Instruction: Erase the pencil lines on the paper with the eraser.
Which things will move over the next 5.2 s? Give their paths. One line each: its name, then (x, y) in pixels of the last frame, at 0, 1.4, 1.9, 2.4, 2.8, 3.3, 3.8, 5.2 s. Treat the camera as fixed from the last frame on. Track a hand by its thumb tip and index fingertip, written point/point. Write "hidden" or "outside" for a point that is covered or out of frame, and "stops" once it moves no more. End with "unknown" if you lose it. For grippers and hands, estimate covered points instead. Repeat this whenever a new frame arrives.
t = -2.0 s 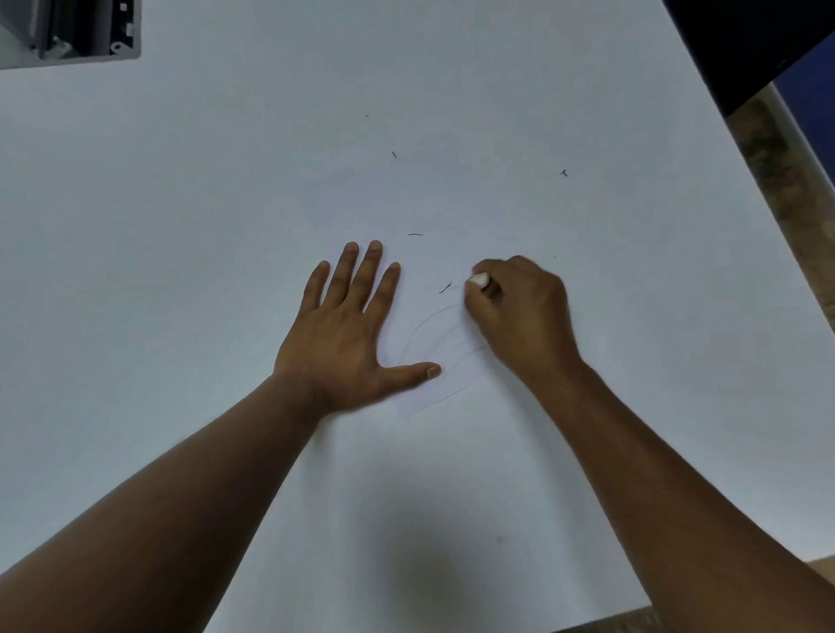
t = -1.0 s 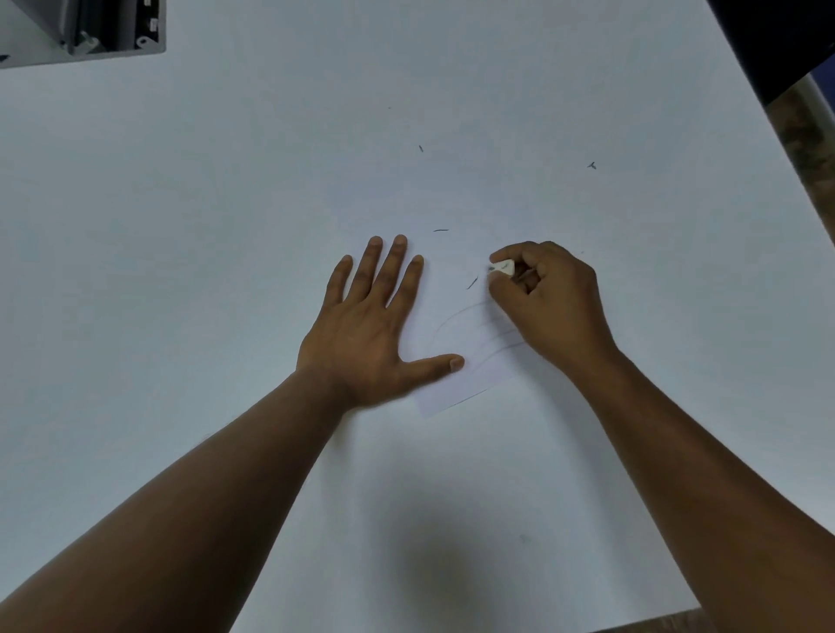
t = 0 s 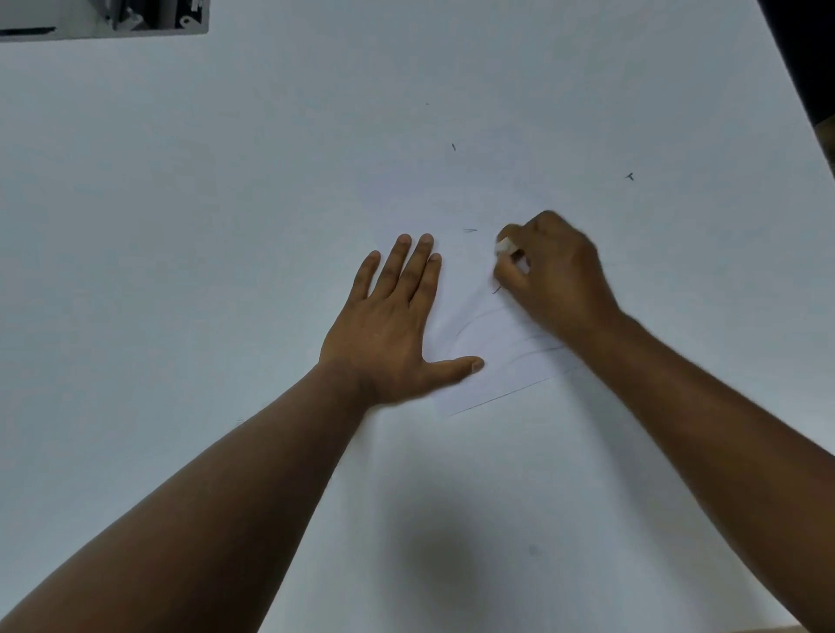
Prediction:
small white eraser: (505, 247) (527, 264) (470, 305) (507, 280) (580, 252) (590, 271) (515, 289) (499, 296)
left hand: (478, 351)/(432, 245) (494, 345)/(454, 240) (503, 344)/(460, 250) (510, 345)/(459, 246) (511, 344)/(459, 243) (512, 347)/(459, 244) (510, 343)/(458, 246) (475, 381)/(429, 265)
right hand: (510, 254)/(504, 251) (517, 271)/(516, 267) (467, 304)/(473, 309) (505, 273)/(500, 282) (581, 252)/(576, 264) (598, 272)/(595, 289) (524, 290)/(523, 301) (498, 295)/(492, 293)

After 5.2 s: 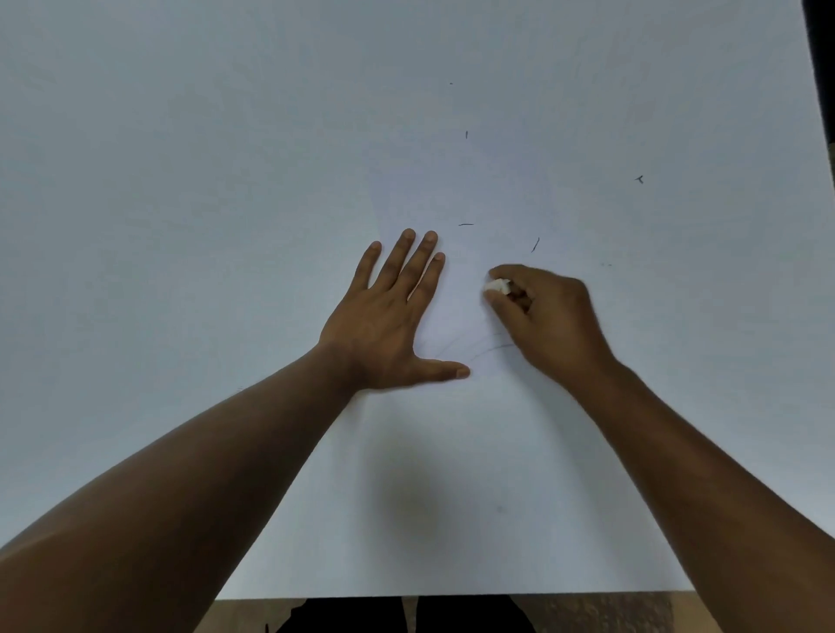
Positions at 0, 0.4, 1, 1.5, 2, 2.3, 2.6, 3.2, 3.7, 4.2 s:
small white eraser: (497, 286) (443, 292) (426, 368) (441, 378) (436, 371) (416, 320) (443, 356) (457, 337) (451, 337) (524, 320)
left hand: (466, 361)/(436, 249) (411, 224)/(392, 177) (409, 213)/(390, 168) (409, 217)/(390, 171) (426, 224)/(389, 174) (414, 219)/(389, 171) (416, 221)/(390, 172) (428, 226)/(389, 175) (429, 226)/(390, 173) (433, 231)/(391, 174)
right hand: (496, 285)/(491, 282) (442, 292)/(442, 296) (445, 371)/(436, 374) (463, 384)/(446, 379) (456, 375)/(444, 376) (432, 323)/(425, 327) (462, 361)/(445, 360) (465, 344)/(457, 340) (453, 340)/(449, 343) (523, 318)/(522, 330)

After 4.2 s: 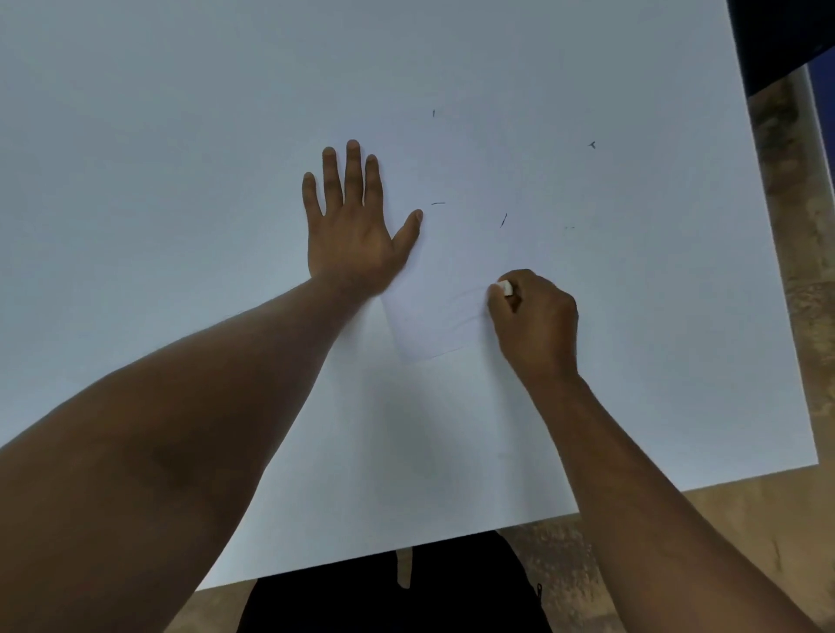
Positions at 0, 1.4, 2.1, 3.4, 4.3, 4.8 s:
small white eraser: (505, 287) (393, 316) (433, 290) (480, 303) (531, 305) (554, 299)
left hand: (412, 212)/(363, 158) (400, 206)/(364, 156) (417, 216)/(365, 158) (464, 331)/(445, 260) (458, 347)/(433, 258) (461, 348)/(434, 257)
right hand: (504, 285)/(504, 297) (410, 315)/(403, 311) (455, 290)/(448, 290) (479, 305)/(475, 297) (530, 306)/(530, 305) (557, 298)/(557, 301)

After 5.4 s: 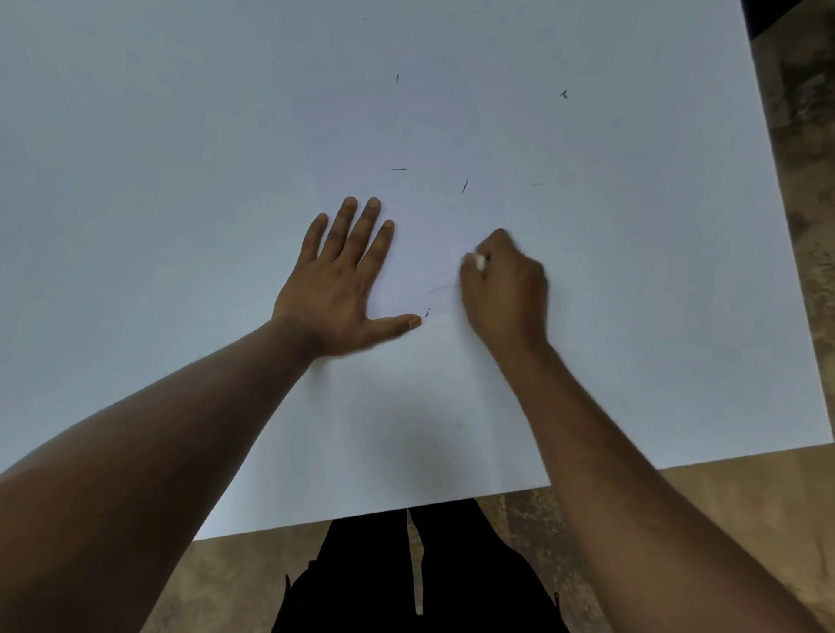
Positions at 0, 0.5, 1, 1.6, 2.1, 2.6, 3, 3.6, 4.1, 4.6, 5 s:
small white eraser: (480, 261) (543, 247) (430, 278) (490, 258) (419, 271) (409, 251) (411, 255) (396, 245) (547, 219) (521, 259) (419, 307)
left hand: (413, 310)/(383, 216) (414, 310)/(385, 217) (410, 303)/(395, 220) (410, 303)/(392, 221) (409, 303)/(379, 215) (411, 305)/(376, 215) (411, 304)/(377, 213) (411, 303)/(373, 215) (412, 304)/(380, 215) (406, 301)/(380, 216) (409, 306)/(403, 228)
right hand: (475, 256)/(480, 259) (543, 244)/(547, 249) (430, 281)/(432, 278) (498, 258)/(497, 266) (418, 272)/(423, 272) (409, 251)/(416, 253) (408, 255)/(416, 257) (396, 248)/(402, 249) (549, 216)/(548, 217) (501, 252)/(506, 250) (415, 308)/(416, 306)

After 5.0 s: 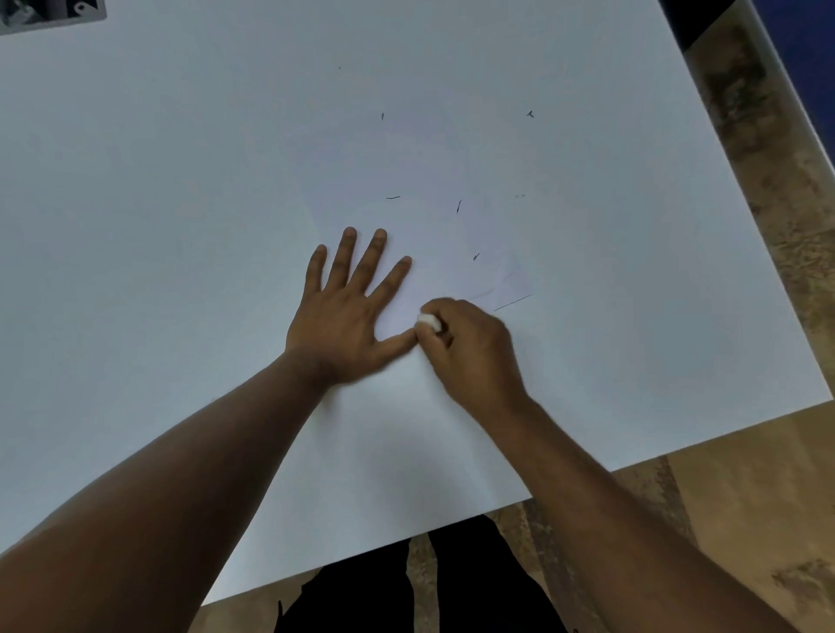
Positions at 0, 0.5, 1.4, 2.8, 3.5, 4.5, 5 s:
small white eraser: (429, 322) (505, 287) (491, 285) (587, 233) (532, 258) (524, 236) (458, 283)
right hand: (426, 324)/(426, 322) (508, 286)/(508, 299) (489, 283)/(486, 287) (579, 231)/(575, 220) (533, 260)/(529, 266) (527, 242)/(525, 243) (460, 277)/(461, 285)

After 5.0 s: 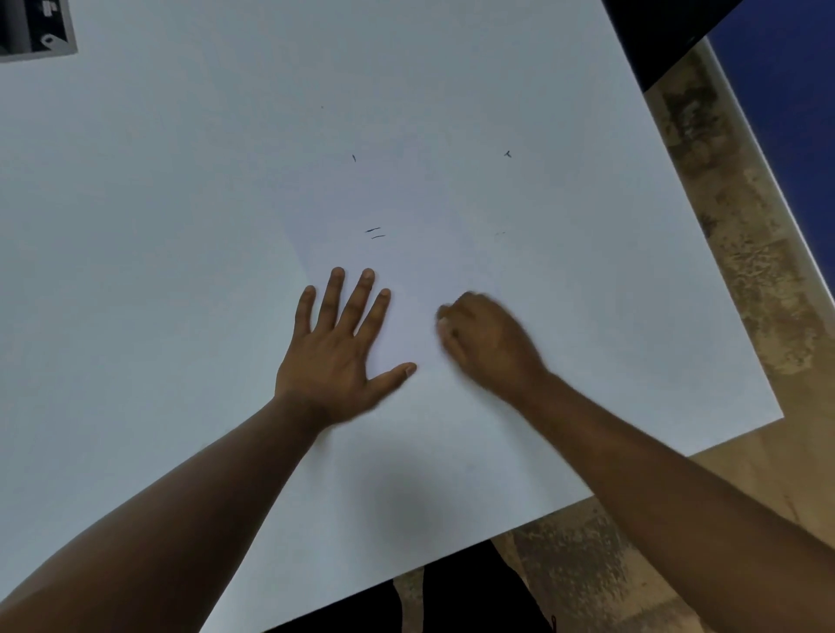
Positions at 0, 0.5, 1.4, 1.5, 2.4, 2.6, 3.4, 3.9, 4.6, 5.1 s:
small white eraser: (444, 321) (470, 327) (430, 313) (399, 329) (418, 298) (468, 238) (416, 237) (441, 206) (473, 177) (334, 236)
left hand: (407, 359)/(379, 287) (406, 359)/(380, 286) (399, 357)/(332, 299) (408, 360)/(341, 300) (412, 361)/(345, 300) (412, 361)/(345, 300) (397, 354)/(334, 303) (392, 352)/(335, 302) stops
right hand: (445, 317)/(446, 323) (471, 323)/(469, 326) (424, 314)/(416, 307) (395, 332)/(391, 325) (423, 295)/(418, 296) (472, 236)/(465, 236) (415, 241)/(410, 240) (445, 206)/(455, 226) (474, 176)/(473, 189) (334, 231)/(340, 240)

